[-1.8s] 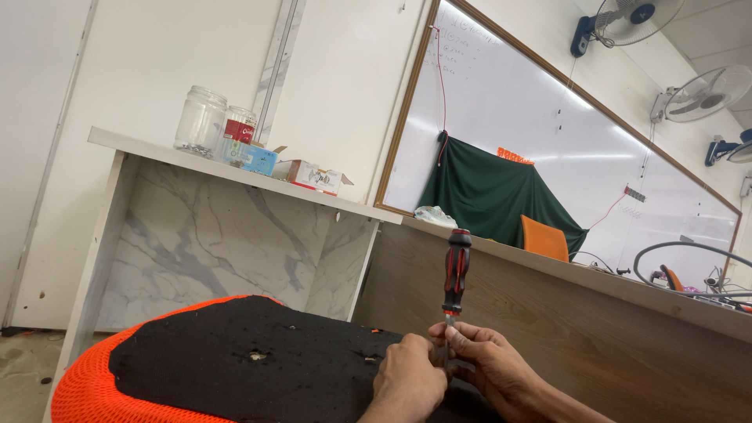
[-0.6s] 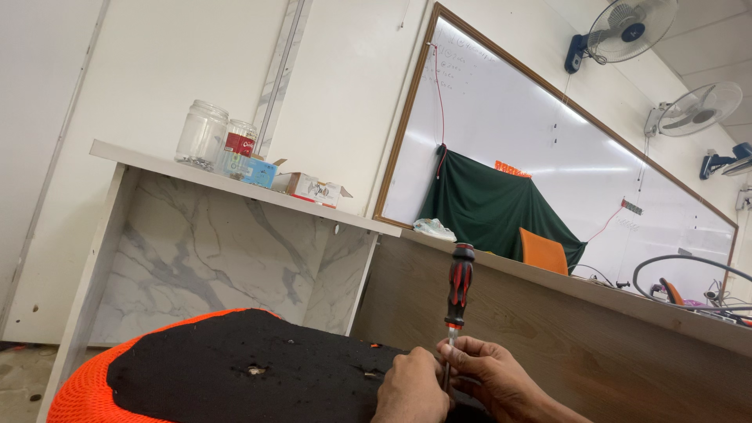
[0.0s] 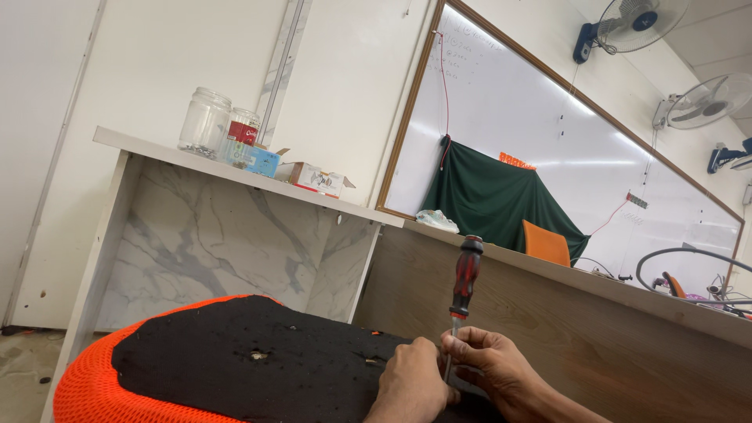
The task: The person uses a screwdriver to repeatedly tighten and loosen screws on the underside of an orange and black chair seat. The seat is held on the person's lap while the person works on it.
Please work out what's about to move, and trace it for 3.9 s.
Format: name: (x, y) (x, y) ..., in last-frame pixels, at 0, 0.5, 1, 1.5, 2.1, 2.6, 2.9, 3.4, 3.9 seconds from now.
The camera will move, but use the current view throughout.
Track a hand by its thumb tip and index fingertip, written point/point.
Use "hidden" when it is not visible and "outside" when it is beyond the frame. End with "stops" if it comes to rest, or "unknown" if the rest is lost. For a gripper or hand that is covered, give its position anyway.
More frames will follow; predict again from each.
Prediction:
left hand: (448, 399)/(437, 378) (446, 391)/(434, 371) (440, 392)/(435, 370) (453, 390)/(435, 370) (443, 396)/(439, 376) (448, 396)/(435, 375) (450, 398)/(443, 376) (457, 378)/(441, 377) (449, 396)/(437, 374)
right hand: (445, 337)/(444, 346) (449, 331)/(445, 343) (450, 336)/(445, 341) (447, 333)/(446, 341) (448, 332)/(443, 341) (443, 332)/(446, 341) (449, 337)/(439, 340) (457, 326)/(445, 337) (449, 337)/(443, 341)

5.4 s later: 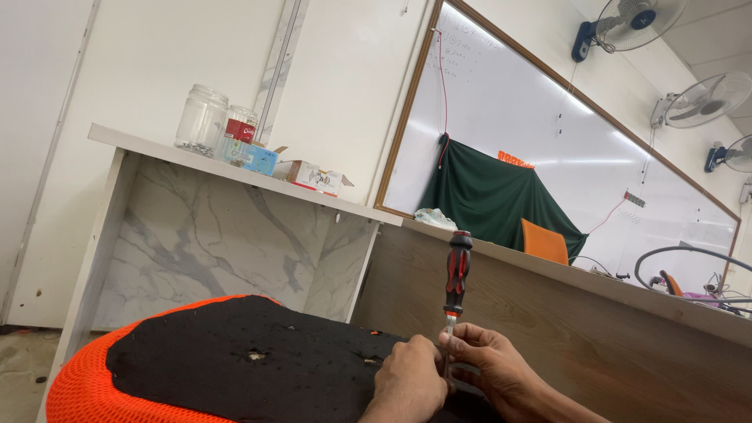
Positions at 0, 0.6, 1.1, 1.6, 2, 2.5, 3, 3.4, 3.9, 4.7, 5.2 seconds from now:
left hand: (447, 392)/(439, 376) (441, 390)/(427, 364) (441, 388)/(431, 364) (435, 390)/(437, 371) (446, 392)/(435, 373) (443, 388)/(429, 358) (448, 395)/(432, 373) (446, 394)/(436, 374) (435, 392)/(431, 363) (445, 390)/(436, 369) (439, 390)/(435, 369)

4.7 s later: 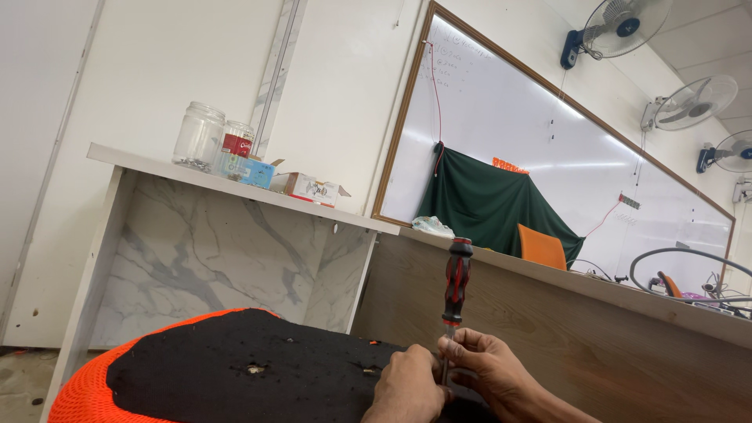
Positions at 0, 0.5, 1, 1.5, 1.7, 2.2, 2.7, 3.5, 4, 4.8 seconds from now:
red and black screwdriver: (454, 303) (448, 304) (458, 305) (450, 304) (449, 306) (451, 304) (452, 306) (479, 305) (448, 311) (418, 384)
orange and black chair seat: (280, 376) (280, 376) (280, 376) (280, 376) (280, 376) (280, 376) (280, 376) (280, 376) (280, 376) (303, 382)
left hand: (444, 398)/(434, 378) (438, 399)/(433, 378) (443, 398)/(434, 383) (437, 395)/(431, 376) (441, 395)/(434, 382) (446, 392)/(439, 376) (449, 391)/(440, 377) (423, 345)/(425, 366) (365, 339)/(354, 344) (168, 329)/(125, 377)
right hand: (440, 338)/(442, 345) (447, 339)/(437, 345) (439, 344)/(446, 352) (446, 342)/(435, 348) (444, 349)/(438, 353) (448, 339)/(439, 346) (441, 342)/(442, 353) (470, 329)/(463, 336) (457, 335)/(453, 348) (430, 396)/(444, 408)

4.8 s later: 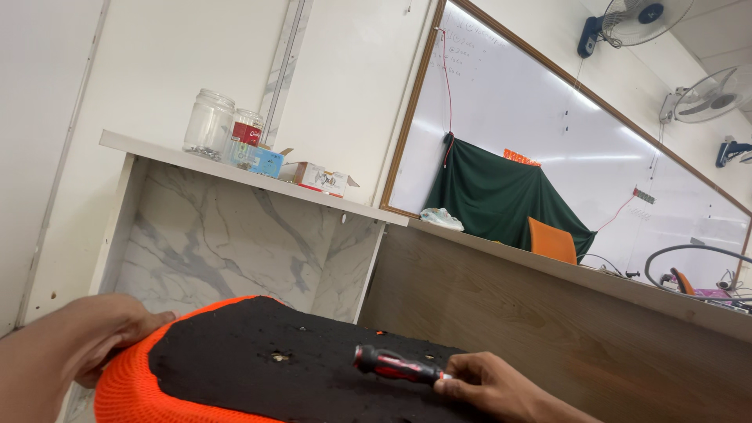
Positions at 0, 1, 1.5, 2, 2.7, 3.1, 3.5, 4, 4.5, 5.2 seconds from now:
red and black screwdriver: (425, 372) (491, 314) (465, 311) (455, 308) (447, 300) (439, 301) (437, 301) (436, 300) (440, 298) (436, 303)
orange and black chair seat: (311, 368) (323, 381) stops
left hand: (179, 313)/(137, 359) (341, 319)/(331, 322) (414, 370)/(405, 388) (414, 391)/(406, 392) outside/(427, 421) (437, 422)/(415, 413) outside/(411, 416) outside/(411, 420) outside/(413, 421) outside/(428, 418)
right hand: (437, 384)/(451, 397) (484, 329)/(477, 330) (456, 337)/(443, 336) (446, 335)/(435, 336) (438, 343)/(430, 348) (436, 339)/(417, 334) (425, 351)/(423, 343) (430, 354)/(425, 347) (430, 351)/(426, 345) (439, 342)/(426, 345)

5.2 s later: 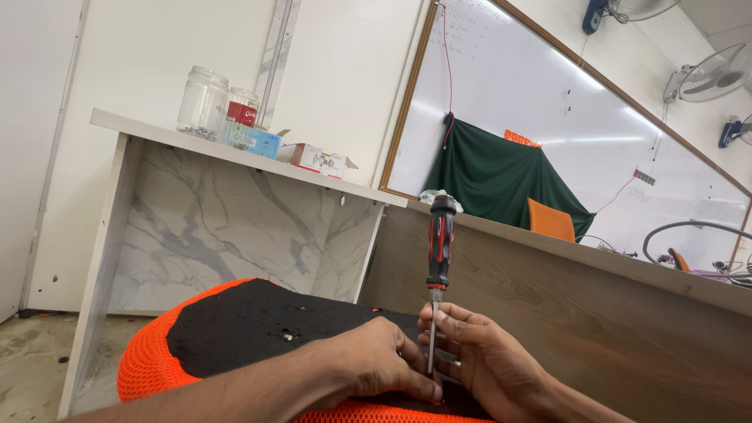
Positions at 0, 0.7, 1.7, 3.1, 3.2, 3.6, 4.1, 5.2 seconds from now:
red and black screwdriver: (437, 277) (444, 270) (436, 268) (447, 269) (443, 269) (449, 268) (450, 269) (433, 281)
left hand: (442, 400)/(429, 388) (442, 405)/(423, 386) (444, 404)/(426, 388) (442, 394)/(429, 380) (443, 394)/(428, 380) (443, 389)/(428, 380) (443, 393)/(426, 378) (436, 307)/(424, 344)

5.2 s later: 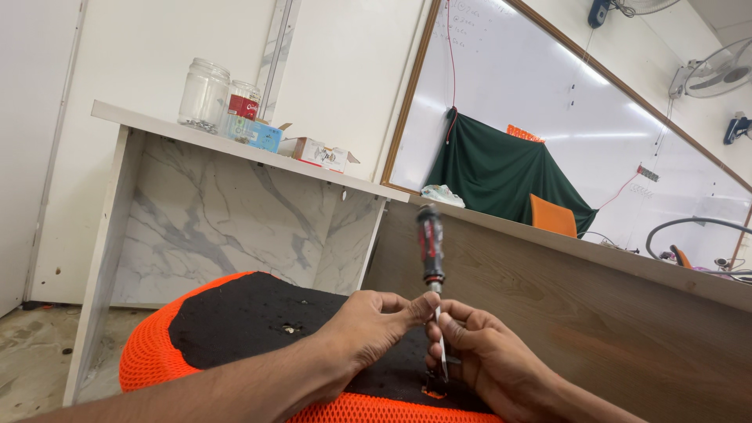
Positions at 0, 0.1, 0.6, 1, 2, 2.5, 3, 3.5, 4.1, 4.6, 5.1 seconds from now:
red and black screwdriver: (434, 276) (406, 288) (364, 292) (391, 344) (389, 345) (392, 343) (407, 309) (360, 297) (471, 324) (468, 338) (468, 337)
orange and black chair seat: (325, 348) (325, 348) (325, 348) (325, 348) (325, 348) (325, 348) (331, 350) (344, 345) (336, 337) stops
small dark screw: hidden hidden hidden hidden hidden hidden (498, 334) (470, 325) (521, 362) (528, 364) hidden
left hand: (436, 301)/(424, 339) (436, 300)/(421, 345) (378, 293)/(370, 319) (395, 359)/(373, 368) (393, 366)/(371, 363) (393, 357)/(373, 354) (411, 329)/(395, 356) (363, 302)/(346, 333) (472, 341)/(462, 357) (466, 359)/(452, 351) (467, 359)/(454, 356)
right hand: (442, 314)/(426, 315) (435, 313)/(418, 323) (417, 325)/(397, 345) (424, 376)/(417, 379) (440, 374)/(423, 364) (437, 353)/(428, 368) (503, 316)/(497, 339) (473, 307)/(467, 321) (524, 350)/(520, 352) (532, 359)/(529, 355) (522, 370)/(543, 369)

